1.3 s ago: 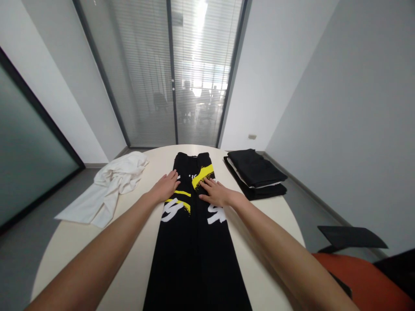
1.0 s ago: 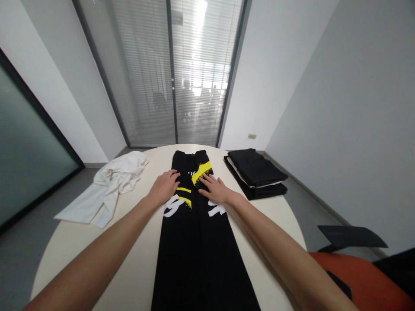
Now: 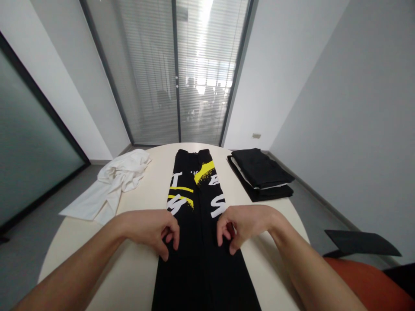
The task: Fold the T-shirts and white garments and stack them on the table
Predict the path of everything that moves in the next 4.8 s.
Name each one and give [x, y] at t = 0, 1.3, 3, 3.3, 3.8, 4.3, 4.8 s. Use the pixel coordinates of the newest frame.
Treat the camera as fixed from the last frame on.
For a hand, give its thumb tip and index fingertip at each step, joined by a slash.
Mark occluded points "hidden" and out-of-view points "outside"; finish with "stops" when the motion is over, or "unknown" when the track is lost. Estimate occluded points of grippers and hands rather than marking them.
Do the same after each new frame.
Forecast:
black T-shirt with yellow and white print: [198, 223] [198, 223] [194, 193] stops
left hand: [169, 266]/[175, 252] [174, 276]/[181, 259] [187, 185]/[188, 189] [193, 203]/[188, 177] [186, 184]/[188, 184] [181, 177]/[182, 175] [182, 182]/[181, 173]
right hand: [234, 262]/[221, 249] [213, 289]/[210, 287] [200, 238]/[201, 179] [200, 204]/[208, 171] [203, 225]/[205, 176] [212, 191]/[212, 170] [217, 204]/[227, 203]

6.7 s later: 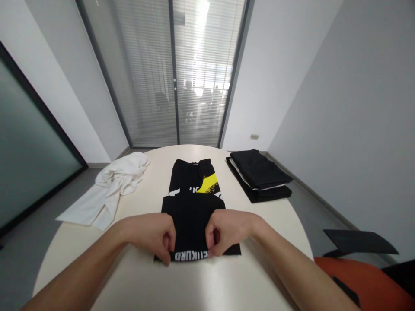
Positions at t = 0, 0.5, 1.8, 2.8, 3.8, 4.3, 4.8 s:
black T-shirt with yellow and white print: [195, 210] [195, 225] [194, 213] [194, 222] [193, 227] [193, 228] [193, 222]
left hand: [166, 265]/[169, 261] [170, 199]/[162, 201] [172, 193]/[172, 181] [171, 204]/[168, 195] [175, 182]/[171, 177] [173, 185]/[172, 176] [173, 179]/[169, 170]
right hand: [211, 261]/[213, 256] [219, 194]/[225, 199] [214, 196]/[214, 177] [219, 202]/[217, 187] [214, 183]/[215, 170] [213, 185]/[211, 176] [212, 181]/[209, 173]

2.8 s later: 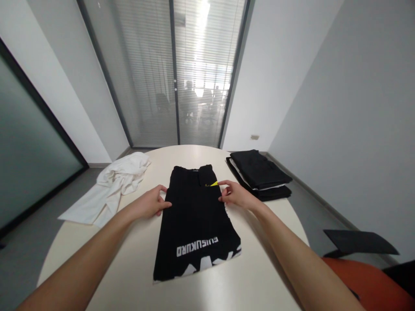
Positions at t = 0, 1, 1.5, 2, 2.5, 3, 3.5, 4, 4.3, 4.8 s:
black T-shirt with yellow and white print: [195, 221] [194, 227] [194, 227] [194, 221] [194, 221] [194, 221] [194, 219] [195, 230] [194, 235] [194, 236]
left hand: [172, 204]/[169, 194] [176, 182]/[172, 177] [174, 185]/[173, 176] [174, 179]/[169, 169] [172, 183]/[166, 172] [177, 182]/[174, 178] [172, 180]/[170, 170] [166, 211]/[166, 207] [163, 242]/[167, 234] [152, 263]/[160, 246]
right hand: [219, 201]/[217, 187] [215, 183]/[216, 170] [214, 185]/[212, 176] [212, 181]/[210, 173] [212, 184]/[213, 171] [211, 186]/[210, 169] [216, 176]/[219, 167] [228, 209]/[219, 199] [228, 237]/[221, 226] [242, 267]/[229, 246]

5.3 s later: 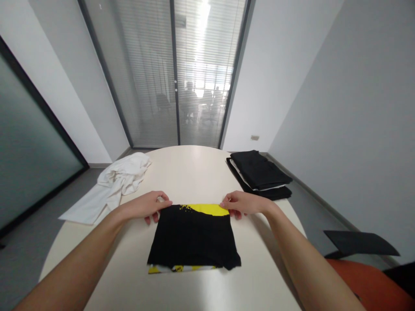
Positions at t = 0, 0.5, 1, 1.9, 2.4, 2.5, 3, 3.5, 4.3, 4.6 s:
black T-shirt with yellow and white print: [194, 237] [197, 202] [194, 203] [193, 202] [192, 202] [193, 203] [194, 203] stops
left hand: [176, 205]/[169, 205] [174, 186]/[173, 182] [175, 215]/[175, 202] [164, 222]/[172, 205] [164, 222]/[171, 211] [163, 223]/[172, 208] [167, 223]/[165, 219] [166, 219]/[167, 218] [189, 213]/[191, 192] [188, 207]/[187, 188]
right hand: [219, 206]/[227, 211] [220, 183]/[220, 184] [200, 217]/[196, 207] [210, 217]/[198, 212] [202, 210]/[198, 208] [203, 213]/[200, 211] [204, 223]/[202, 215] [228, 224]/[220, 218] unknown

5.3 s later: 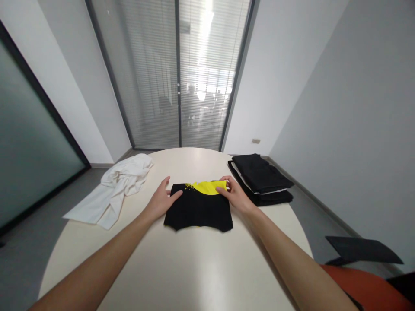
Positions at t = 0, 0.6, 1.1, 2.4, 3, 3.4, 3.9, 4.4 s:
black T-shirt with yellow and white print: [198, 206] [202, 213] [196, 226] [208, 214] [211, 203] [239, 172] [260, 164] [260, 167]
left hand: [181, 190]/[171, 177] [182, 194]/[181, 196] [186, 202]/[179, 210] [184, 205]/[179, 212] [174, 195]/[172, 186] stops
right hand: [217, 188]/[220, 183] [216, 190]/[217, 178] [225, 205]/[234, 213] [217, 197]/[226, 210] [220, 186]/[218, 185] [242, 158]/[239, 156] [267, 159]/[269, 155] [257, 158]/[260, 149]

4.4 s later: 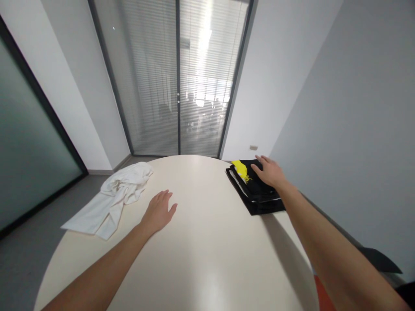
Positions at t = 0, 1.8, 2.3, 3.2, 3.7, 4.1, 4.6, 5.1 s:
white garment: [113, 198] [179, 208] [176, 211] [194, 201] [201, 199] [206, 206] [206, 224] [205, 220]
left hand: [174, 204]/[172, 195] [183, 199]/[180, 189] unknown
right hand: [253, 166]/[256, 158] [200, 214]/[196, 198] [205, 199]/[206, 190] [203, 216]/[202, 212] [238, 179]/[233, 181] [217, 202]/[223, 182] [221, 199]/[223, 205] [214, 208]/[213, 200]

